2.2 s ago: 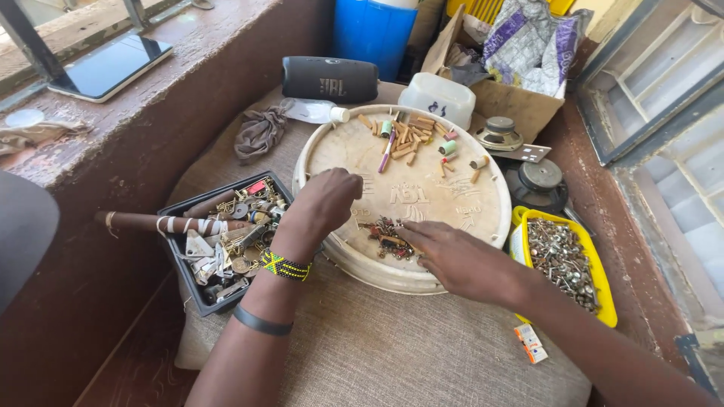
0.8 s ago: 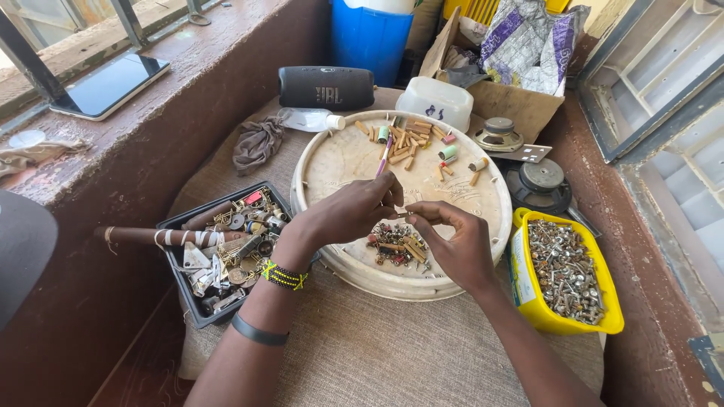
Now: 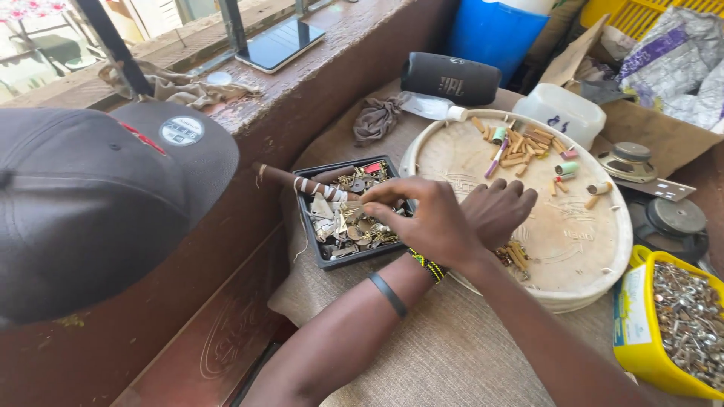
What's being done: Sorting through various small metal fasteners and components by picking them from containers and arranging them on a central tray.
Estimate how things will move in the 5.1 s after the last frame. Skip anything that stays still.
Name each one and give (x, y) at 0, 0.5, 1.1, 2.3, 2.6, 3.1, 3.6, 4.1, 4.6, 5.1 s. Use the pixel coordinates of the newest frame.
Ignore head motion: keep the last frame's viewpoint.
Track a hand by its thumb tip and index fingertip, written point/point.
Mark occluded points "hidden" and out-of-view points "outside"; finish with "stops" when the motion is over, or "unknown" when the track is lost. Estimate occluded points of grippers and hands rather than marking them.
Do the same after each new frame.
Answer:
left hand: (506, 220)/(520, 206) (484, 203)/(501, 190) (481, 224)/(489, 218) (571, 194)/(569, 184) (519, 201)/(530, 187) (523, 241)/(511, 226) (521, 231)/(513, 223) (519, 225)/(517, 224) (523, 220)/(523, 213) (526, 201)/(527, 189)
right hand: (367, 209)/(362, 200) (441, 196)/(432, 187) (513, 249)/(505, 230) (562, 201)/(567, 189) (544, 188)/(554, 182) (372, 188)/(361, 175) (466, 200)/(460, 188) (542, 256)/(532, 239) (546, 226)/(550, 214) (576, 181)/(567, 164)

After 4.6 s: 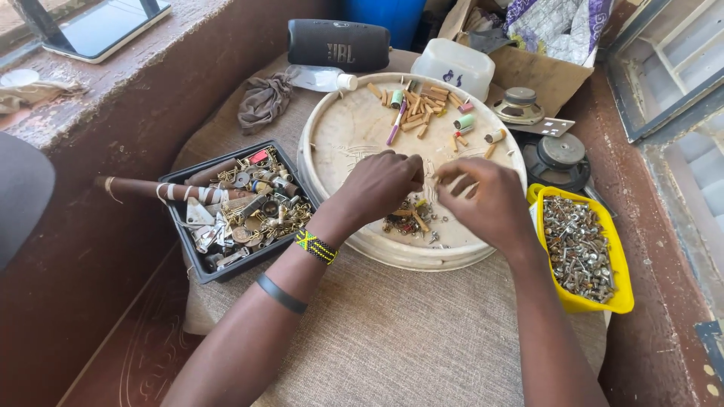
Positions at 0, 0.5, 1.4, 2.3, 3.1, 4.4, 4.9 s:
small yellow plastic piece: (421, 203) (421, 203) hidden (417, 205) (420, 208) (446, 117) (446, 117)
left hand: (415, 188)/(415, 181) (414, 168)/(413, 155) (425, 222)/(426, 216) (397, 170)/(400, 164) (404, 202)/(401, 198) (417, 157)/(415, 157) (413, 146)/(411, 145)
right hand: (433, 190)/(434, 178) (453, 139)/(442, 123) (435, 190)/(427, 182) (423, 207)/(417, 185) (428, 207)/(421, 203) (423, 167)/(423, 162) (433, 165)/(437, 161)

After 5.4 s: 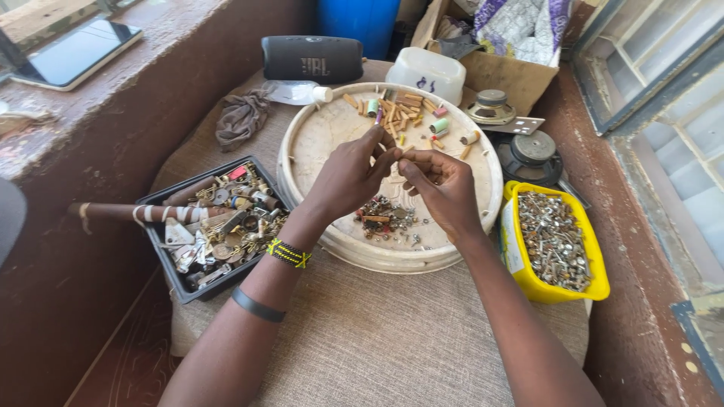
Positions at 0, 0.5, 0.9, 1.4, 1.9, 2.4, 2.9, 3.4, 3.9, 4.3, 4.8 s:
small metal screw: (400, 157) (401, 159) (433, 155) (578, 191) hidden hidden hidden hidden hidden hidden hidden
left hand: (397, 153)/(394, 150) (397, 145)/(399, 158) (398, 154)/(393, 166) (391, 174)/(377, 186) (382, 177)/(367, 193) (376, 189)/(372, 190) (389, 199)/(392, 183) (370, 201)/(388, 194) (385, 202)/(406, 206) (398, 187)/(400, 177) (396, 184)/(405, 170)
right hand: (398, 163)/(400, 157) (397, 165)/(400, 162) (431, 161)/(433, 155) (582, 199)/(582, 193) (563, 196)/(561, 190) (462, 205)/(454, 200) (429, 203)/(416, 187) (448, 211)/(441, 206) (559, 187)/(552, 168) (417, 185)/(410, 165) (417, 184)/(416, 180)

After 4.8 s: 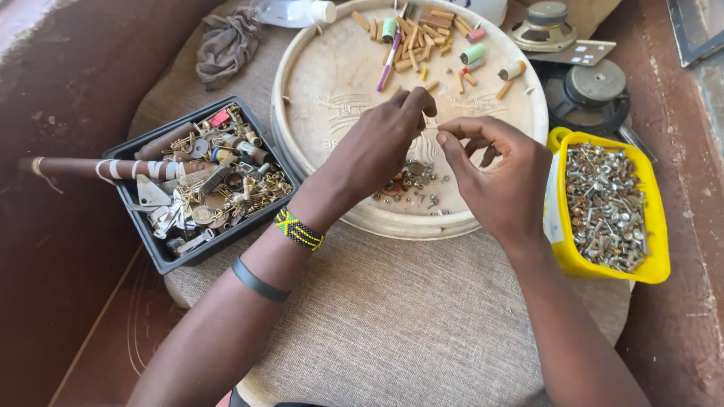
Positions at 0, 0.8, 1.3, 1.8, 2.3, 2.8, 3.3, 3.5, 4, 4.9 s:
thin brass pin: (429, 122) hidden hidden hidden hidden hidden (410, 96) hidden hidden (444, 118)
left hand: (415, 130)/(427, 111) (415, 126)/(427, 108) (362, 130)/(370, 113) (326, 164)/(333, 149) (400, 129)/(416, 105) (417, 130)/(433, 106) (402, 109)/(427, 84) (412, 107)/(431, 83) (412, 109)/(432, 85) (447, 103)/(431, 82)
right hand: (442, 132)/(440, 126) (339, 353)/(328, 199) (400, 183)/(401, 138) (413, 187)/(419, 145) (314, 245)/(335, 143) (307, 246)/(336, 137) (444, 139)/(455, 105) (438, 141)/(457, 103) (435, 144)/(446, 107) (439, 126)/(447, 110)

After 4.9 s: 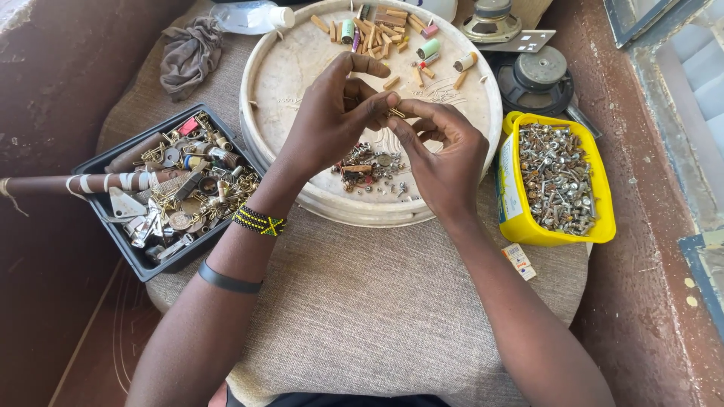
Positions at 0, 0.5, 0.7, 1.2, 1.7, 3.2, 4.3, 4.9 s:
thin brass pin: (397, 112) (395, 113) (390, 111) (384, 124) (383, 123) hidden hidden hidden
dark round coin: (384, 161) (384, 161) (384, 161) (384, 161) (384, 161) (372, 158) (387, 122) (148, 112)
left hand: (398, 98)/(383, 79) (397, 96)/(391, 90) (393, 96)/(389, 91) (388, 108)/(387, 103) (381, 104)/(388, 106) (334, 151)/(340, 135) (352, 127)/(375, 98) (353, 118)/(363, 106)
right hand: (392, 119)/(398, 104) (389, 119)/(394, 109) (392, 119)/(394, 109) (389, 132)/(388, 126) (387, 126)/(386, 120) (372, 176)/(366, 151) (383, 133)/(385, 114) (152, 109)/(136, 108)

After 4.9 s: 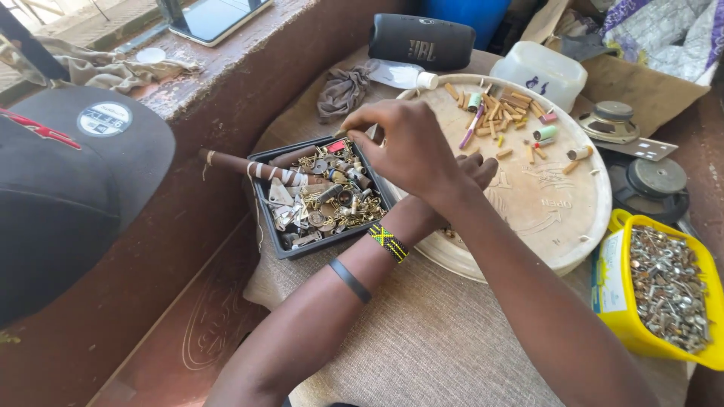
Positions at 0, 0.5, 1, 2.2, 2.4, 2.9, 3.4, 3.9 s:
thin metal screw: hidden hidden (520, 185) (535, 180) (537, 186) (645, 185) hidden hidden
left hand: (474, 175)/(487, 167) (504, 181)/(522, 142) (513, 182)/(537, 142) (527, 178)/(534, 157) (532, 184)/(539, 149) (517, 206)/(529, 198) (507, 209)/(508, 207) (548, 194)/(559, 170)
right hand: (350, 131)/(341, 128) (539, 177)/(529, 161) (534, 189)/(536, 183) (541, 196)/(539, 176) (541, 193)/(542, 180) (643, 190)/(647, 185) (722, 222)/(723, 211) (563, 204)/(563, 183)

